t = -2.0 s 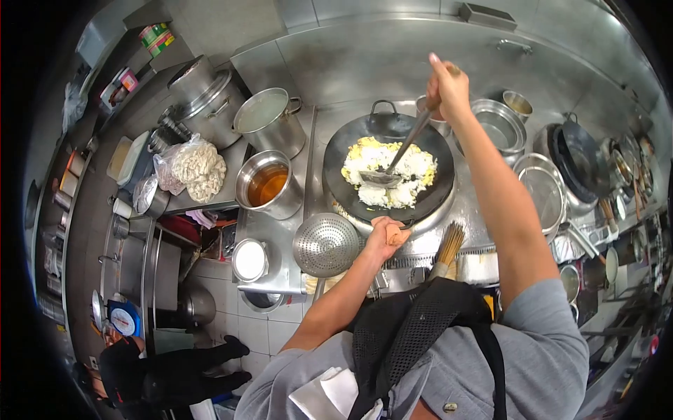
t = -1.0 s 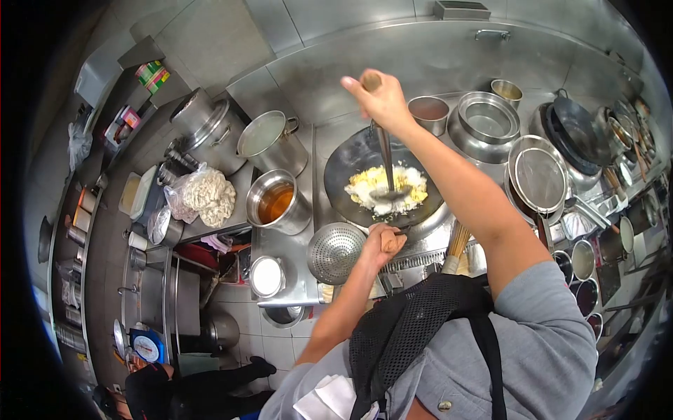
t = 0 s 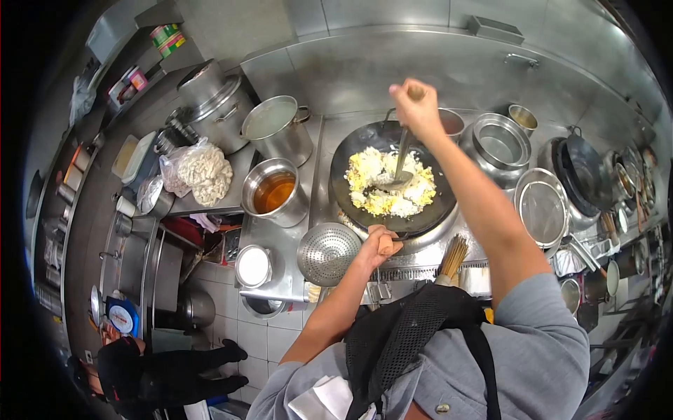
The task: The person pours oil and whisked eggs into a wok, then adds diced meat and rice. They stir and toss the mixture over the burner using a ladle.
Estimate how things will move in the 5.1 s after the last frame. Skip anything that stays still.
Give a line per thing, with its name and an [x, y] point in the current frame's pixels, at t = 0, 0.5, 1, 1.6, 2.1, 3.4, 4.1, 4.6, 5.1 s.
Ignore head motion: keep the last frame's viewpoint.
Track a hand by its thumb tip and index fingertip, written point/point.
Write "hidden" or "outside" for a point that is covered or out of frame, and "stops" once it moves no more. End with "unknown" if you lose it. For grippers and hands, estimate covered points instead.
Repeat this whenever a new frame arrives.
black wok with loop handles: [393, 177] [395, 177] [399, 191] [393, 189] [393, 182] [391, 180] [391, 181] [391, 179] [403, 184]
metal ladle with wooden handle: [404, 147] [424, 143] [401, 160] [405, 173] [451, 135] [390, 152] [407, 158] [406, 204] [418, 242]
small folded orange cloth: [387, 245] [387, 245] [389, 257] [383, 259] [384, 246] [384, 243] [385, 244] [384, 245] [378, 249]
left hand: [389, 226]/[386, 225] [387, 227]/[384, 225] [387, 244]/[386, 243] [382, 238]/[384, 237] [381, 226]/[382, 229] [382, 223]/[383, 227] [384, 224]/[387, 229] [384, 225]/[389, 230] [380, 230]/[377, 227]
right hand: [392, 84]/[403, 101] [423, 61]/[438, 80] [388, 82]/[401, 99] [376, 72]/[396, 93] [474, 4]/[496, 39] [369, 103]/[383, 116] [403, 97]/[415, 111] [428, 223]/[432, 227] [460, 341]/[457, 346]

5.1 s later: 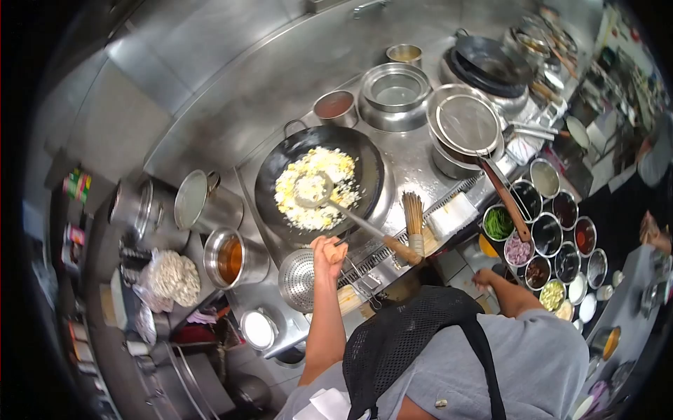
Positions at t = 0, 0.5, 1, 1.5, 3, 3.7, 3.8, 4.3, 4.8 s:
black wok with loop handles: [320, 185] [324, 184] [324, 185] [324, 185] [298, 195] [305, 194] [307, 193] [306, 189] [304, 209]
metal ladle with wooden handle: [356, 219] [356, 219] [356, 219] [356, 219] [330, 214] [286, 167] [289, 184] [314, 147] [291, 149]
small folded orange cloth: [335, 252] [323, 273] [323, 274] [323, 275] [343, 243] [339, 246] [338, 246] [340, 245] [356, 267]
left hand: [326, 236]/[322, 235] [318, 258]/[318, 258] [319, 258]/[321, 258] [319, 259]/[322, 259] [327, 229]/[336, 230] [325, 231]/[327, 233] [327, 231]/[328, 232] [324, 231]/[331, 234] [331, 247]/[339, 247]
right hand: [472, 278]/[472, 283] [437, 253]/[440, 248] [440, 248]/[441, 249] [436, 251]/[437, 255] [345, 220]/[348, 210] [234, 124]/[256, 134] [242, 155]/[263, 161] [296, 77]/[309, 87] [210, 83]/[232, 87]

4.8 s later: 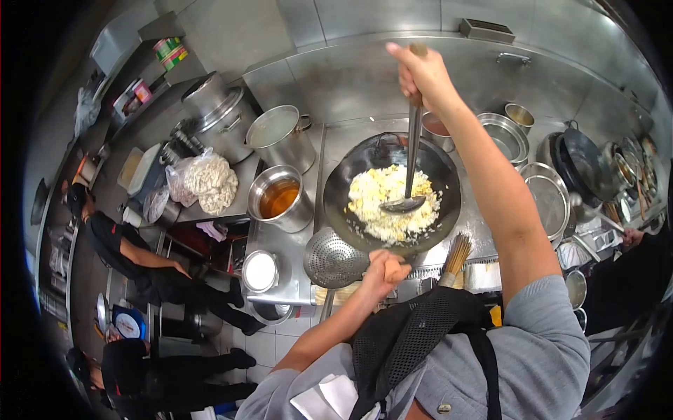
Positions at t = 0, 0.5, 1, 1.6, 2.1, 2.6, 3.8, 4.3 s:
black wok with loop handles: [391, 194] [395, 205] [391, 202] [381, 183] [381, 183] [381, 183] [396, 181] [397, 196]
metal ladle with wooden handle: [413, 139] [415, 142] [411, 150] [412, 154] [428, 135] [401, 156] [439, 136] [420, 151]
small folded orange cloth: [395, 270] [386, 282] [384, 281] [379, 267] [348, 290] [348, 291] [394, 244] [390, 265]
left hand: [386, 241]/[392, 245] [383, 263]/[384, 263] [383, 265]/[386, 268] [386, 255]/[386, 255] [349, 273]/[353, 273] [343, 270]/[351, 272] [393, 222]/[398, 228] [389, 245]/[391, 247]
right hand: [393, 42]/[409, 58] [394, 53]/[416, 70] [406, 93]/[420, 105] [404, 95]/[417, 107] [397, 74]/[413, 84] [388, 106]/[400, 114] [431, 80]/[442, 90] [420, 66]/[432, 75]

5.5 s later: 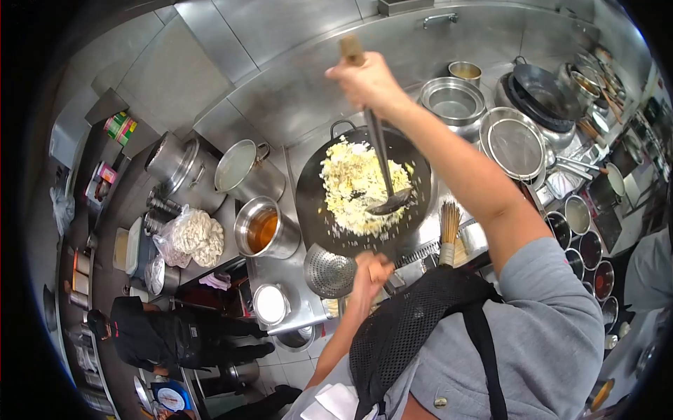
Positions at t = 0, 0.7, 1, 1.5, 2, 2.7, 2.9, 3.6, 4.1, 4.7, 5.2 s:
black wok with loop handles: [364, 192] [371, 200] [367, 189] [365, 194] [364, 195] [351, 178] [352, 182] [353, 179] [353, 178] [352, 179] [349, 182]
metal ladle with wooden handle: [377, 140] [364, 131] [364, 159] [366, 128] [361, 126] [328, 144] [343, 147] [354, 146] [327, 149] [346, 144] [331, 166]
small folded orange cloth: [379, 271] [387, 283] [377, 256] [382, 273] [387, 278] [373, 234] stops
left hand: [372, 255]/[370, 252] [383, 270]/[380, 269] [368, 243]/[368, 244] [377, 258]/[379, 254] [384, 261]/[385, 260] [364, 219]/[368, 220] stops
right hand: [331, 70]/[346, 76] [332, 77]/[345, 84] [330, 109]/[341, 116] [338, 81]/[349, 90] [337, 68]/[355, 73] [314, 100]/[330, 103] [308, 105]/[324, 104] [340, 92]/[354, 97] [323, 86]/[343, 92] [304, 104]/[315, 103] [320, 120]/[333, 123]

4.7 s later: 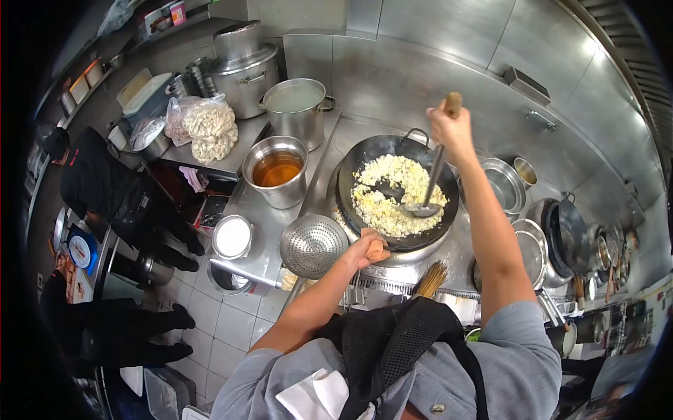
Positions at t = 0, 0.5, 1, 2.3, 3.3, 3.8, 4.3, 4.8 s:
metal ladle with wooden handle: [436, 168] [407, 174] [462, 163] [474, 185] [421, 163] [425, 175] [435, 176] [415, 178]
small folded orange cloth: [376, 250] [376, 249] [377, 250] [374, 280] [377, 248] stops
left hand: [379, 231]/[380, 235] [380, 230]/[381, 235] [379, 229]/[381, 235] [374, 260]/[374, 263] [381, 228]/[379, 229] stops
right hand: [430, 107]/[442, 116] [429, 130]/[438, 143] [501, 118]/[505, 130] [486, 104]/[498, 120] [442, 127]/[451, 144] [439, 131]/[444, 144] [451, 122]/[464, 136] [428, 137]/[434, 150]

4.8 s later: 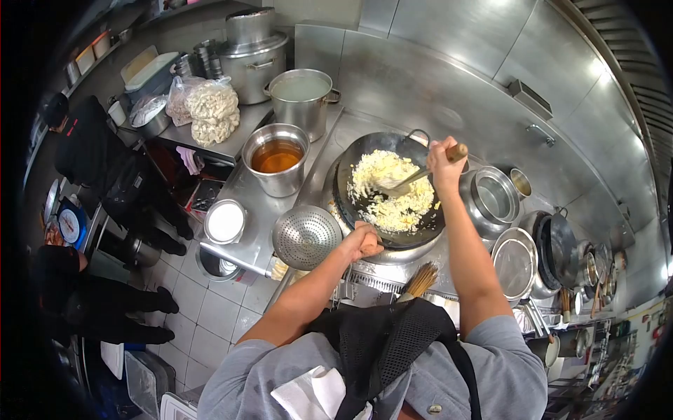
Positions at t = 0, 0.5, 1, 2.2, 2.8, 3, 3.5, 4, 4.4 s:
black wok with loop handles: [393, 190] [397, 189] [399, 189] [401, 189] [404, 199] [391, 215] [396, 209] [403, 205] [403, 210]
metal ladle with wooden handle: [419, 174] [433, 154] [451, 168] [448, 172] [446, 187] [486, 171] [485, 184] [460, 202] [479, 206]
small folded orange cloth: [369, 243] [370, 243] [372, 244] [372, 244] [371, 256] [347, 298] [354, 284] [363, 260] [360, 267]
left hand: [376, 227]/[375, 229] [376, 226]/[376, 228] [376, 229]/[376, 230] [376, 229]/[376, 230] [377, 244]/[376, 243] [357, 280]/[357, 278] [363, 268]/[360, 262] [370, 243]/[369, 243] [367, 246]/[367, 250]
right hand: [435, 136]/[440, 149] [445, 109]/[455, 124] [466, 123]/[474, 136] [492, 132]/[496, 147] [457, 131]/[462, 149] [510, 110]/[518, 131] [503, 117]/[512, 138] [475, 136]/[483, 155] [493, 129]/[498, 148]

